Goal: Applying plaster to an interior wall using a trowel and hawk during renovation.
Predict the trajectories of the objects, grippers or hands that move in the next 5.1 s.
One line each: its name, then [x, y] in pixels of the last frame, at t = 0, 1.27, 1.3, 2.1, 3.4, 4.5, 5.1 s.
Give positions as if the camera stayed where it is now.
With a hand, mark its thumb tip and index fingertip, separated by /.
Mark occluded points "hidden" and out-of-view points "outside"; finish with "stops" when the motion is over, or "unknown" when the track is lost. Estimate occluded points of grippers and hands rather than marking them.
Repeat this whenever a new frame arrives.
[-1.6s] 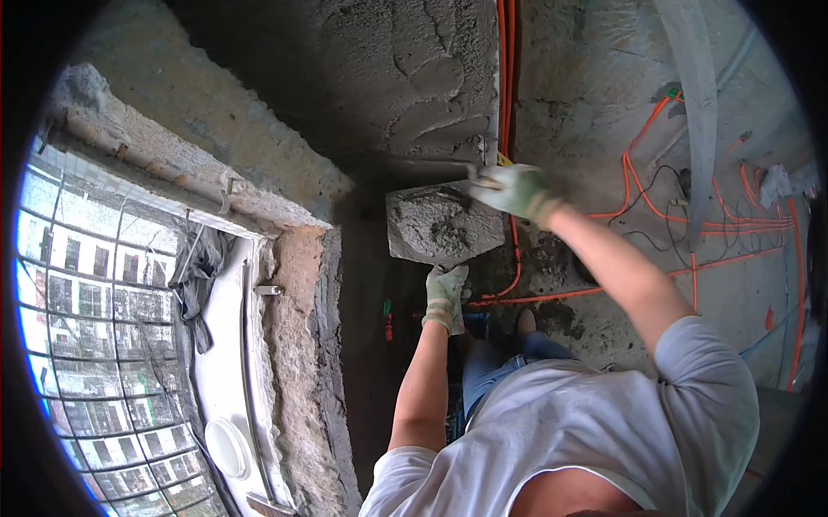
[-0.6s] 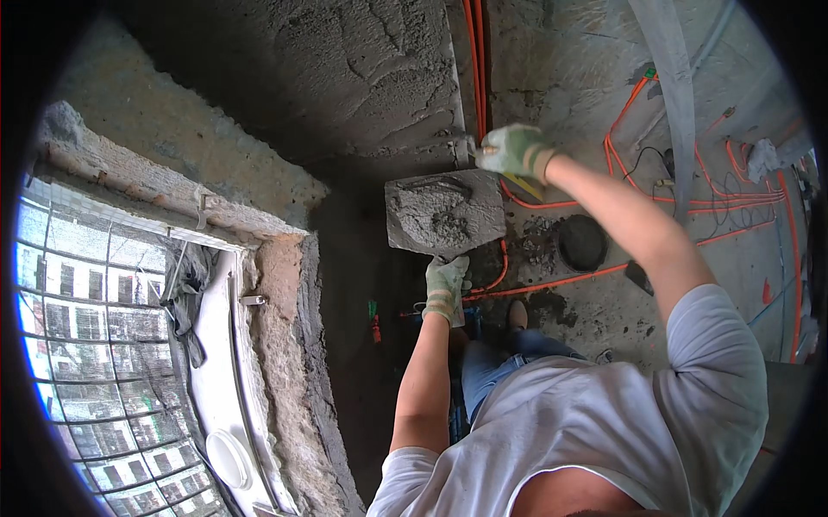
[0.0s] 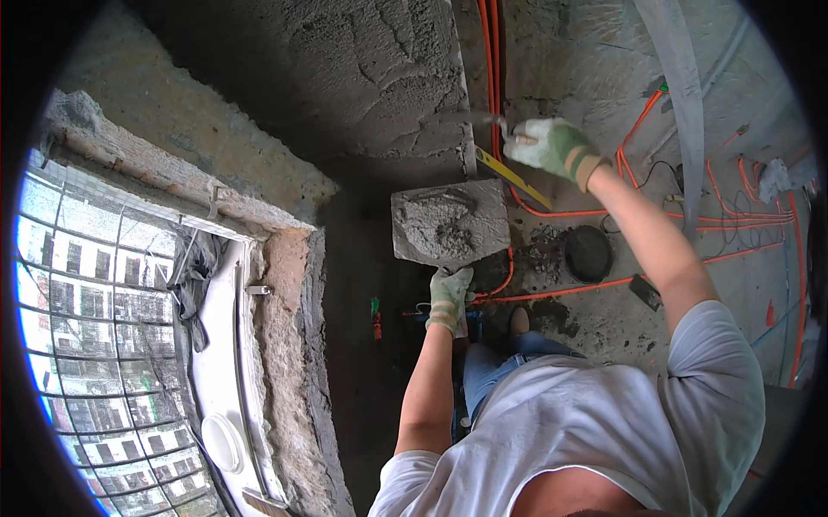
mortar-coated plastering hawk: [450, 224] [434, 235] [433, 236] [406, 214] [397, 216] [438, 236] [438, 214]
pointed trowel with wooden handle: [475, 120] [469, 207] [467, 208] [359, 155] [418, 218] [420, 172] [444, 171]
left hand: [471, 268]/[465, 269] [452, 282]/[447, 285] [451, 281]/[446, 283] [421, 249]/[419, 244] [420, 252]/[418, 253] [455, 270]/[455, 271] [453, 251]/[451, 251]
right hand: [513, 150]/[520, 143] [496, 211]/[506, 202] [491, 211]/[498, 201] [380, 166]/[393, 159] [447, 236]/[456, 221] [443, 198]/[456, 190] [472, 189]/[484, 175]

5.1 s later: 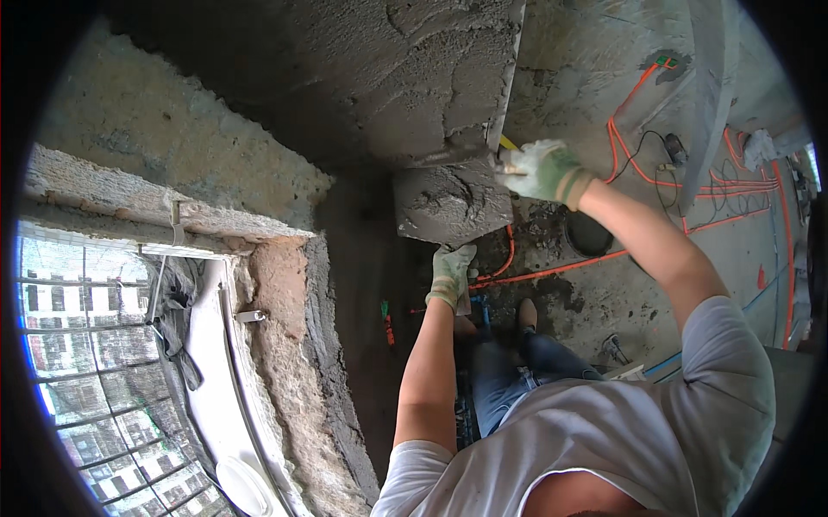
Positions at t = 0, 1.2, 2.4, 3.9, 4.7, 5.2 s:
mortar-coated plastering hawk: [452, 203] [484, 230] [468, 197] [462, 199] [452, 203] [452, 204]
pointed trowel with wooden handle: [466, 155] [512, 211] [528, 124] [505, 137] [531, 141] [501, 174]
left hand: [474, 245]/[470, 244] [507, 279]/[500, 275] [491, 240]/[485, 241] [485, 240]/[478, 240] [474, 244]/[469, 246] [474, 242]/[469, 244]
right hand: [503, 175]/[512, 158] [545, 231]/[548, 212] [559, 160]/[560, 152] [542, 165]/[545, 156] [567, 158]/[563, 166] [537, 201]/[536, 194]

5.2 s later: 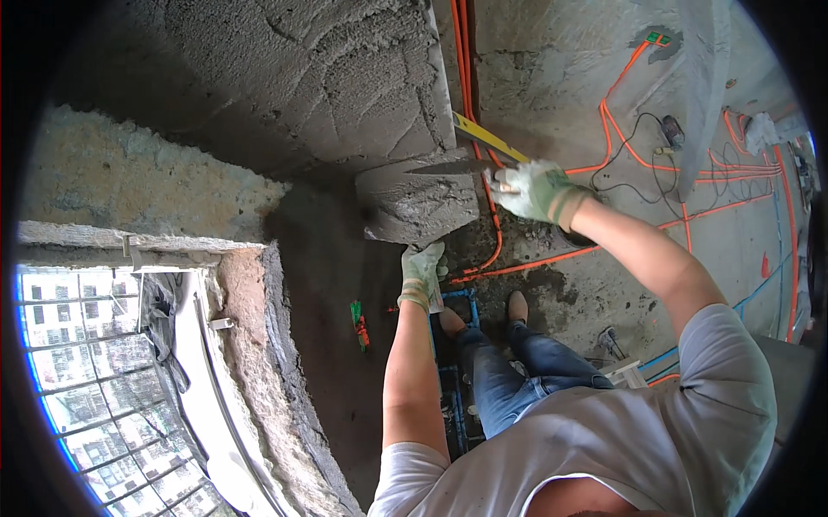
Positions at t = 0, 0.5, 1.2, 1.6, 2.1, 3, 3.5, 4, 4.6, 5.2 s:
mortar-coated plastering hawk: [417, 200] [427, 205] [433, 192] [441, 208] [434, 178] [449, 183] [412, 185] [426, 222] [425, 245] [392, 219]
pointed trowel with wooden handle: [462, 167] [456, 97] [488, 154] [497, 91] [499, 134] hidden [468, 234] [480, 199] [455, 218] [347, 180]
left hand: [441, 240]/[437, 242] [451, 250]/[447, 251] [467, 245]/[463, 246] [476, 261]/[471, 264] [478, 237]/[471, 237] [490, 241]/[483, 234] [466, 240]/[459, 241] [460, 288]/[453, 284] [414, 313]/[403, 301] [409, 257]/[408, 257]
right hand: [502, 195]/[503, 186] [508, 134]/[524, 121] [531, 171]/[530, 153] [542, 104]/[550, 124] [546, 147]/[560, 127] unknown

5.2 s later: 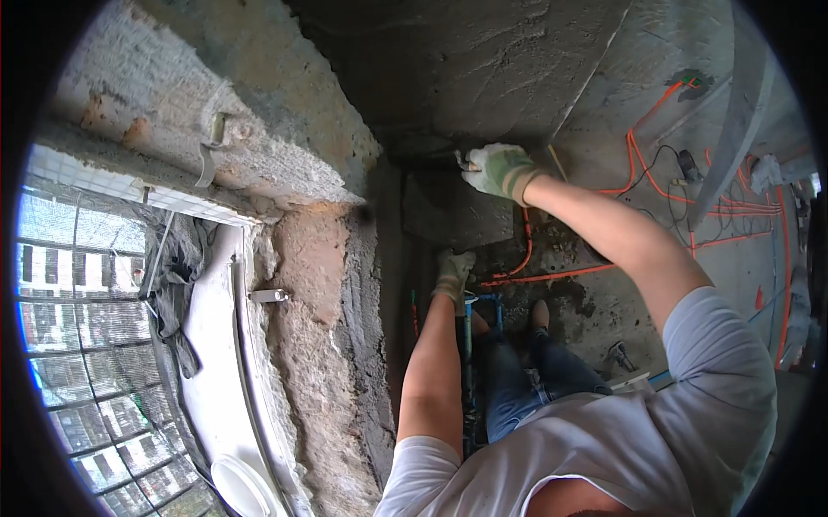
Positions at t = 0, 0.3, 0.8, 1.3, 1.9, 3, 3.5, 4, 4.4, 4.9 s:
mortar-coated plastering hawk: [455, 209] [464, 203] [470, 219] [498, 219] [548, 258] [552, 264] [573, 239] [589, 229] [521, 229] [495, 219]
pointed trowel with wooden handle: [437, 158] [426, 131] [455, 148] [541, 119] [591, 251] [592, 246] [604, 234] [621, 232] [547, 218] [520, 216]
left hand: [470, 249]/[465, 250] [477, 246]/[472, 246] [487, 260]/[481, 258] [524, 257]/[519, 255] [552, 291]/[551, 294] [536, 266]/[528, 270] [557, 248]/[553, 251] [579, 255]/[577, 253] [529, 264]/[525, 263] [504, 257]/[498, 254]
right hand: [469, 170]/[476, 164] [461, 143]/[467, 133] [488, 169]/[501, 165] [576, 165]/[583, 160] [617, 262]/[611, 271] [596, 251]/[596, 262] [606, 246]/[605, 256] [617, 254]/[623, 249] [567, 240]/[567, 230] [548, 224]/[544, 213]

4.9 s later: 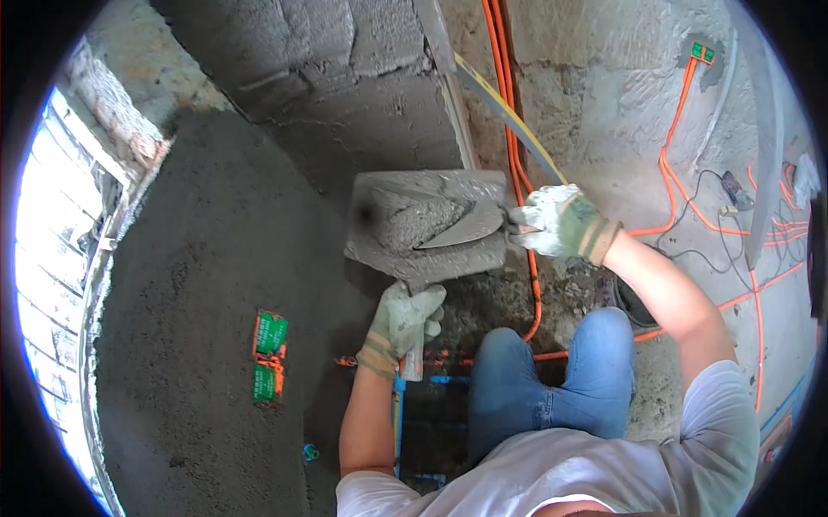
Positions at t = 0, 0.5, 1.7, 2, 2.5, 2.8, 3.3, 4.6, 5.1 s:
mortar-coated plastering hawk: [426, 226] [398, 214] [390, 207] [393, 229] [390, 238] [389, 240] [391, 240] [402, 228] [412, 213]
pointed trowel with wooden handle: [474, 225] [364, 119] [431, 149] [369, 177] [304, 104] [279, 62] [289, 112] [432, 256] [435, 216]
left hand: [442, 290]/[437, 289] [419, 270]/[416, 271] [417, 268]/[415, 269] [422, 285]/[419, 286] [418, 283]/[418, 283] [414, 284]/[414, 285] [417, 283]/[416, 284] [432, 279]/[431, 284] [444, 276]/[442, 273]
right hand: [526, 238]/[517, 219] [420, 152]/[422, 130] [471, 152]/[473, 130] [430, 194]/[425, 167] [325, 108]/[337, 92] [311, 67]/[332, 57] [318, 103]/[326, 85] [475, 269]/[482, 252] [487, 228]/[492, 217]

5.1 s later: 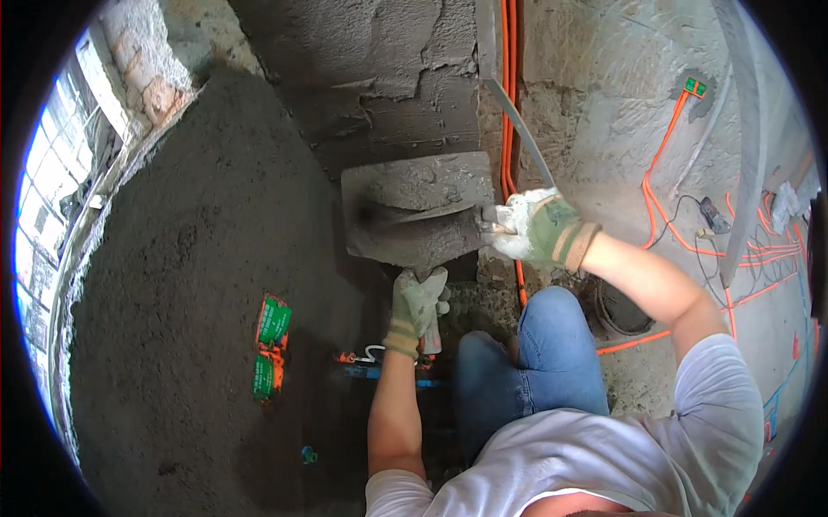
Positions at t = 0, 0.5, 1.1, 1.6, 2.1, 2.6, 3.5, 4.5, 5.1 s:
mortar-coated plastering hawk: [418, 209] [452, 197] [452, 195] [453, 195] [440, 194] [435, 197] [456, 207] [459, 198] [449, 190]
pointed trowel with wooden handle: [444, 212] [442, 73] [491, 86] [446, 95] outside [404, 105] [460, 15] outside [408, 32]
left hand: [445, 272]/[442, 270] [472, 256]/[468, 256] [473, 253]/[467, 252] [475, 250]/[471, 251] [464, 251]/[459, 250] [458, 251]/[453, 250] [474, 267]/[471, 265] [476, 259]/[470, 259] [472, 251]/[468, 252]
right hand: [493, 227]/[498, 218] [494, 85]/[496, 85] [534, 115]/[536, 103] [504, 110]/[506, 102] outside [450, 125]/[452, 106] [512, 46]/[519, 29] outside [463, 58]/[473, 54]

